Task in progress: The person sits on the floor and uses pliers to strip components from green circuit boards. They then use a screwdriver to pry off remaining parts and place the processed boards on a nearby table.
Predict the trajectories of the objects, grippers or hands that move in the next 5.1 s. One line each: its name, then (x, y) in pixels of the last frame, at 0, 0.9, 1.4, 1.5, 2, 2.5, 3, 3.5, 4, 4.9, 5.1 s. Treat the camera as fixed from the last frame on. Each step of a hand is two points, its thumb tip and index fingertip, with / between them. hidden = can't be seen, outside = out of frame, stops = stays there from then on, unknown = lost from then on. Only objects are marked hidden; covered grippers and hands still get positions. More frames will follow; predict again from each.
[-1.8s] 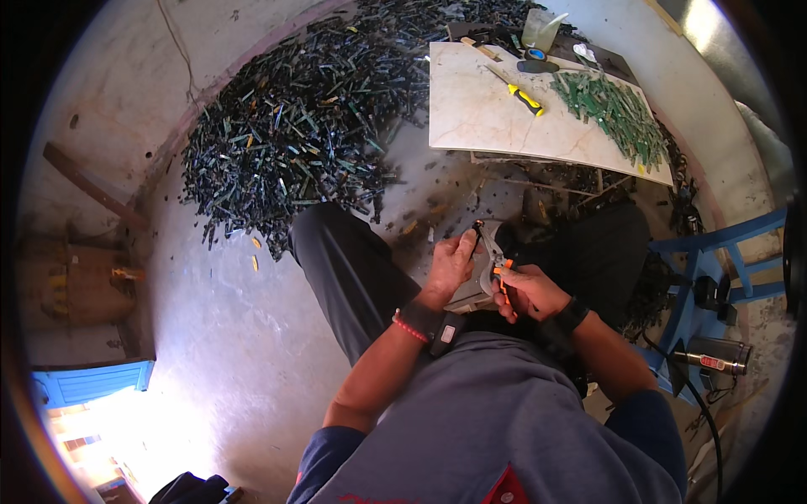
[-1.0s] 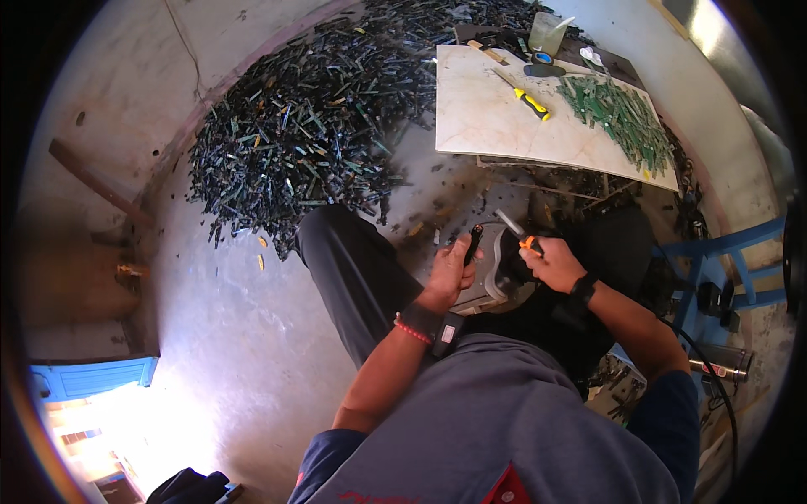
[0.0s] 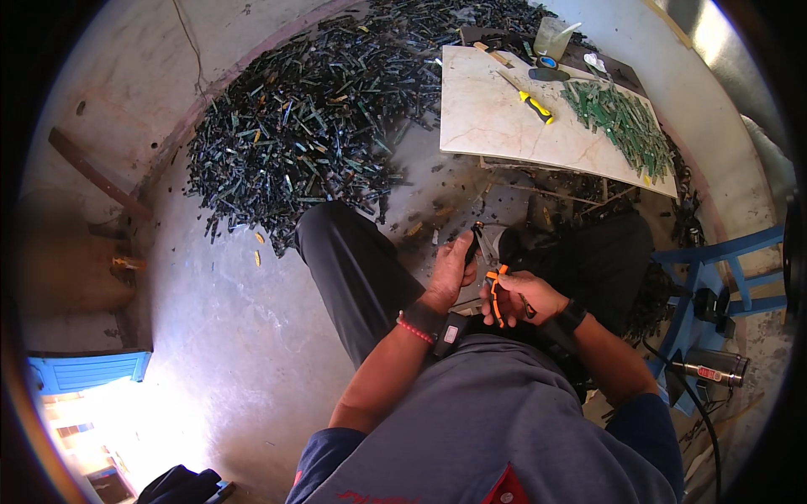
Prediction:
orange and black needle-nose pliers: (496, 271) (497, 270) (499, 269) (499, 270) (507, 264) (517, 258) (500, 271) (499, 270) (508, 270) (499, 274) (500, 272)
right hand: (502, 276)/(486, 294) (502, 274)/(487, 293) (505, 271)/(490, 290) (504, 271)/(491, 290) (508, 271)/(508, 290) (515, 270)/(526, 267) (505, 277)/(493, 294) (503, 273)/(489, 294) (512, 276)/(501, 294) (501, 278)/(488, 297) (501, 277)/(490, 298)

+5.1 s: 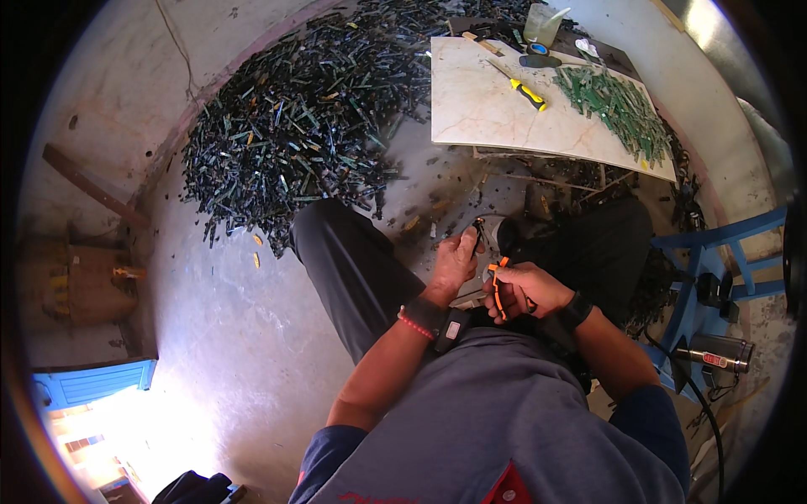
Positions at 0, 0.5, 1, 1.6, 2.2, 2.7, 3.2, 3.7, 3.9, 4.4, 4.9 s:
orange and black needle-nose pliers: (498, 263) (498, 264) (517, 253) (544, 215) (509, 258) (500, 261) (499, 262) (498, 260) (500, 261) (503, 262) (527, 259)
right hand: (500, 269)/(489, 290) (500, 267)/(491, 285) (518, 262)/(524, 278) (538, 225)/(545, 235) (512, 268)/(506, 281) (503, 266)/(496, 285) (504, 266)/(492, 286) (503, 265)/(491, 286) (505, 263)/(492, 285) (507, 264)/(500, 286) (534, 257)/(531, 283)

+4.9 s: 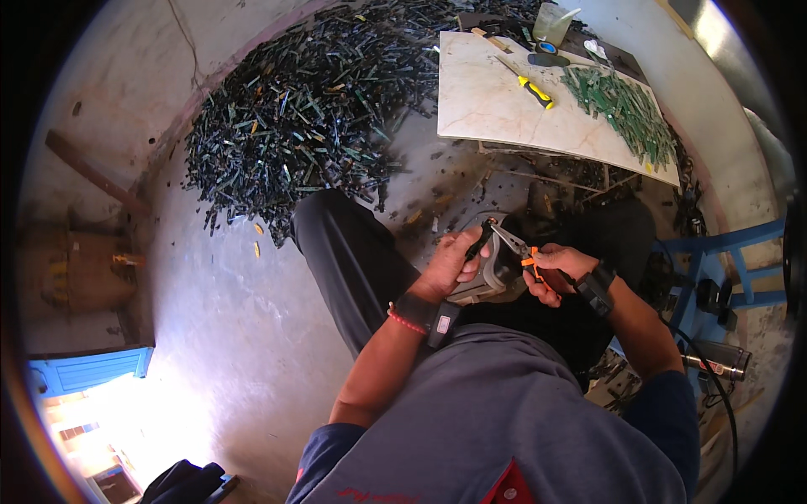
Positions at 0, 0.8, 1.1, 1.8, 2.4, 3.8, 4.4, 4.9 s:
orange and black needle-nose pliers: (528, 256) (516, 247) (514, 244) (511, 245) (494, 253) (484, 254) (505, 255) (498, 256)
narrow dark circuit board strip: (480, 238) (469, 228) (470, 227) (470, 228) (471, 229) (473, 220) stops
right hand: (535, 254)/(532, 280) (514, 260)/(512, 259) (515, 260)/(518, 244) (512, 259)/(520, 237) (500, 262)/(484, 274) (495, 252)/(472, 265) (511, 258)/(501, 279) (507, 257)/(486, 275)

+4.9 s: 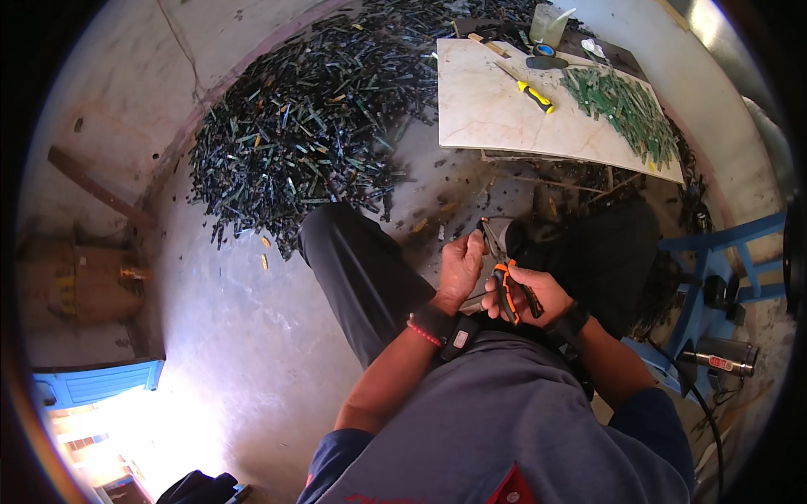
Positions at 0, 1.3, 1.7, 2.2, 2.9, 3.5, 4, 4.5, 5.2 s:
right hand: (514, 265)/(493, 284) (505, 268)/(478, 283) (505, 264)/(483, 277) (506, 260)/(490, 272) (513, 268)/(506, 286) (511, 285)/(502, 293) (508, 277)/(501, 289) (513, 275)/(505, 287) (518, 274)/(514, 285)

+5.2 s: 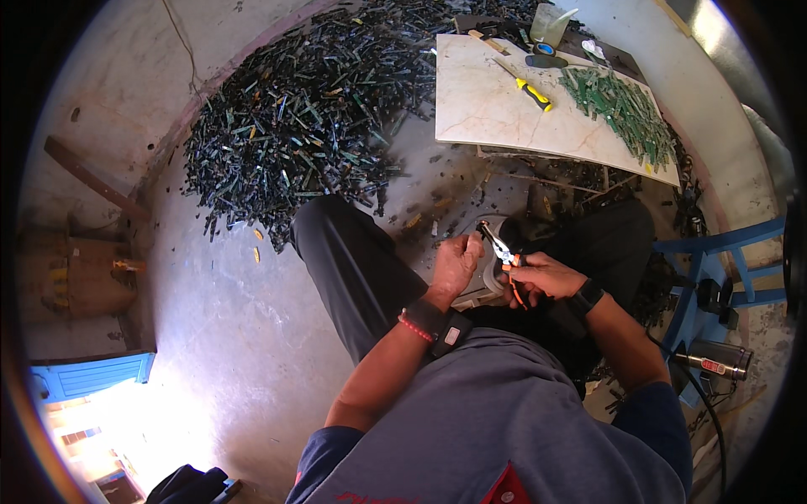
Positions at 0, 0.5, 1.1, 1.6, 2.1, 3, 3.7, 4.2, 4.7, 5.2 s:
orange and black needle-nose pliers: (511, 260) (518, 259) (528, 260) (500, 267) (517, 262) stops
right hand: (511, 271)/(507, 282) (518, 267)/(517, 283) (527, 269)/(533, 286) (501, 273)/(496, 289) (516, 270)/(504, 282) (512, 270)/(507, 282) (515, 275)/(505, 286) (519, 267)/(508, 286) (520, 266)/(511, 289) (511, 272)/(518, 282)

